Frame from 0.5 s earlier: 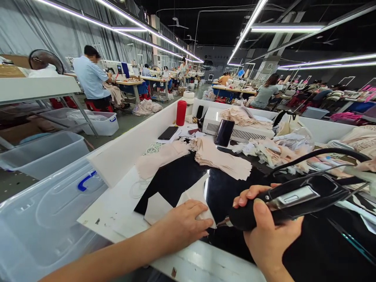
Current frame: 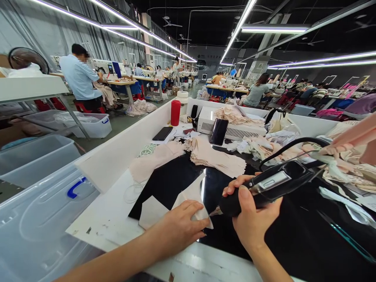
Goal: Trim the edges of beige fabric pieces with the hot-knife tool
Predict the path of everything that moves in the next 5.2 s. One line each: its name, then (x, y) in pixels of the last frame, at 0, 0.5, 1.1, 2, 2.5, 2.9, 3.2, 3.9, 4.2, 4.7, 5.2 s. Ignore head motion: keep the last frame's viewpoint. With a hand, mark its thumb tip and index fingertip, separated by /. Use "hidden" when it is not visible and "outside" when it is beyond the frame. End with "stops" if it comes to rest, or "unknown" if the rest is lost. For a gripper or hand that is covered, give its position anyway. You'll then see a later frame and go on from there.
black hot-knife tool: (269, 186) (267, 181) (264, 187) (271, 194) (271, 194) (270, 195) (267, 192) (253, 182) (251, 181) (259, 187) (263, 193)
beige fabric piece: (186, 204) (185, 203) (184, 217) (185, 221) (186, 226) (185, 227) (186, 229) (186, 228) (186, 229) (189, 234) (186, 239)
left hand: (203, 234)/(207, 224) (202, 234)/(208, 225) (214, 257)/(212, 230) (203, 231)/(204, 233) (199, 230)/(202, 225) (199, 232)/(202, 223) (197, 229)/(201, 224) (194, 228)/(200, 223) (193, 227)/(200, 222) (200, 236)/(200, 227) (185, 217)/(191, 217)
right hand: (236, 182)/(256, 180) (235, 178)/(254, 176) (232, 184)/(250, 181) (235, 190)/(255, 183) (234, 190)/(254, 183) (234, 192)/(254, 184) (231, 188)/(250, 182) (221, 180)/(240, 176) (220, 180)/(239, 177) (226, 183)/(245, 178) (228, 189)/(247, 183)

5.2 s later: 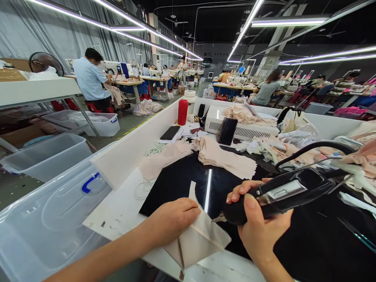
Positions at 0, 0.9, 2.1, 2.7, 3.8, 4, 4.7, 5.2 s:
black hot-knife tool: (281, 195) (281, 195) (265, 184) (259, 182) (252, 178) (252, 179) (251, 179) (246, 175)
left hand: (195, 216)/(200, 216) (194, 223)/(198, 216) (198, 238)/(204, 221) (198, 240)/(204, 221) (196, 218)/(197, 211) (192, 214)/(195, 209) (187, 220)/(193, 213) (187, 221)/(194, 214)
right hand: (242, 190)/(262, 185) (241, 191)/(263, 185) (231, 182)/(252, 178) (225, 181)/(247, 177) (221, 178)/(240, 175) (220, 177)/(241, 175) (221, 177)/(240, 175) (217, 174)/(235, 172)

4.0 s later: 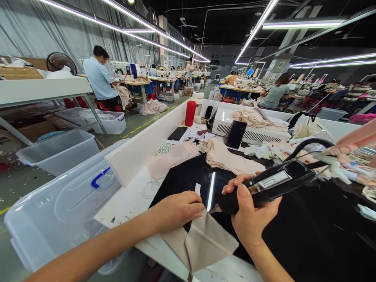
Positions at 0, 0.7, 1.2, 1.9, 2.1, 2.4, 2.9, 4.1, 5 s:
black hot-knife tool: (269, 184) (267, 184) (261, 180) (291, 200) (294, 201) (293, 200) (270, 190) (268, 184) (320, 185)
beige fabric piece: (204, 240) (205, 240) (204, 240) (215, 253) (214, 254) (215, 252) (213, 251) stops
left hand: (201, 215)/(203, 211) (196, 221)/(201, 215) (196, 222)/(203, 216) (210, 237)/(210, 225) (211, 227)/(209, 219) (203, 228)/(206, 222) (200, 229)/(205, 222) (199, 229)/(205, 222) (203, 215)/(206, 211)
right hand: (234, 181)/(256, 179) (235, 180)/(256, 179) (232, 177)/(251, 176) (247, 192)/(269, 188) (246, 193)/(269, 188) (246, 193)/(269, 188) (236, 185)/(258, 182) (235, 179)/(254, 179) (270, 180)/(285, 177)

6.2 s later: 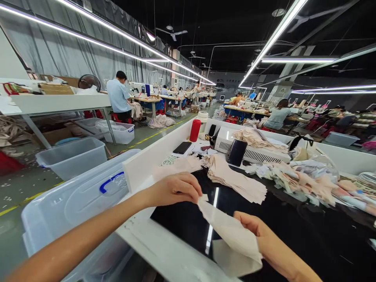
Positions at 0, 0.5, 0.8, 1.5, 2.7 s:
beige fabric piece: (232, 233) (221, 238) (217, 234) (221, 227) (182, 169)
left hand: (199, 200)/(197, 206) (208, 239)/(212, 227) (203, 243)/(201, 200) (198, 197)/(198, 198) (184, 163)/(182, 165)
right hand: (230, 231)/(234, 234) (225, 223)/(228, 229) (225, 222)/(227, 226) (240, 229)/(248, 235) (216, 194)/(214, 194)

